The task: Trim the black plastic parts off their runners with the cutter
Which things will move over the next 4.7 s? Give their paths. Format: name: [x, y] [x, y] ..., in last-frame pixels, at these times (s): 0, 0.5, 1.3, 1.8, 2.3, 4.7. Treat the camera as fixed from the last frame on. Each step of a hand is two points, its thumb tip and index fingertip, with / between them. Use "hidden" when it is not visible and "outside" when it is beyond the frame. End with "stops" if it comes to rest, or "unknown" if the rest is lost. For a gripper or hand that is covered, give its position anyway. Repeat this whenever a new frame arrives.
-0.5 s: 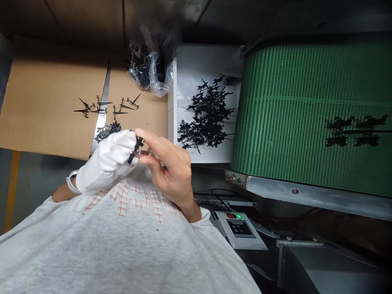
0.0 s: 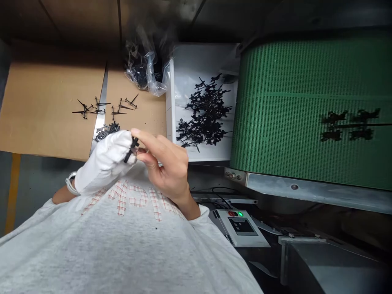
small hand cutter knife: [142, 151] [157, 141] [136, 125] [126, 138] [93, 140] [135, 161]
black plastic part: [132, 149] [138, 147] [117, 127] hidden hidden hidden
right hand: [139, 156]/[127, 132] [137, 145]/[131, 135] [125, 128]/[127, 129] [114, 141]/[116, 140] [86, 147]/[83, 148] [135, 165]/[120, 139]

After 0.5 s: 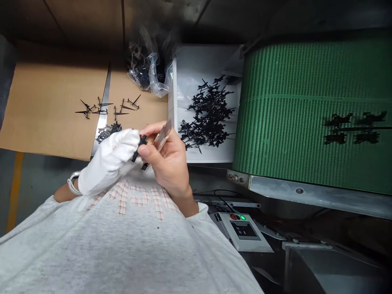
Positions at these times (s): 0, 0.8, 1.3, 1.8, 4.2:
small hand cutter knife: [159, 141] [137, 126] [127, 138] [95, 140] [136, 161]
black plastic part: [140, 147] [119, 127] hidden hidden hidden
right hand: [139, 145]/[133, 135] [126, 128]/[129, 129] [115, 141]/[117, 140] [88, 146]/[85, 148] [137, 165]/[122, 139]

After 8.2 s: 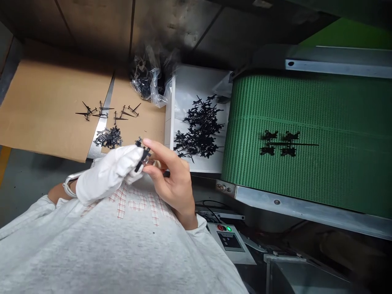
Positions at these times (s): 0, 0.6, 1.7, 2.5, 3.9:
small hand cutter knife: [151, 163] [150, 164] [149, 162] [166, 154] [167, 138]
black plastic part: [142, 155] [142, 159] [142, 156] [146, 153] [143, 146]
left hand: [147, 154]/[135, 176] [150, 153]/[131, 171] [149, 158]/[132, 169] [152, 150]/[138, 167] [151, 151]/[131, 149]
right hand: [141, 169]/[137, 141] [141, 171]/[133, 148] [145, 171]/[138, 146] [148, 158]/[144, 144] [148, 137]/[153, 146]

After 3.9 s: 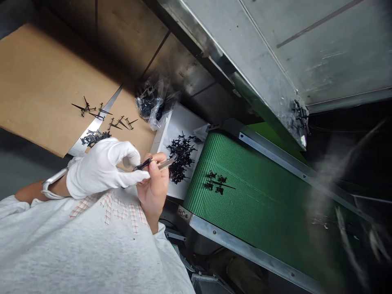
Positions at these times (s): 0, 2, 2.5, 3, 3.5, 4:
small hand cutter knife: [163, 165] [147, 176] [149, 183] [149, 185] [149, 186] [155, 180]
black plastic part: [142, 165] [141, 170] [139, 176] [141, 180] [138, 181] [137, 178]
left hand: [149, 173]/[132, 165] [145, 164]/[125, 177] [135, 173]/[122, 183] unknown
right hand: [150, 159]/[148, 166] [141, 177]/[144, 153] [141, 188]/[140, 162] [139, 191]/[141, 166] [144, 193]/[141, 165] [146, 184]/[134, 162]

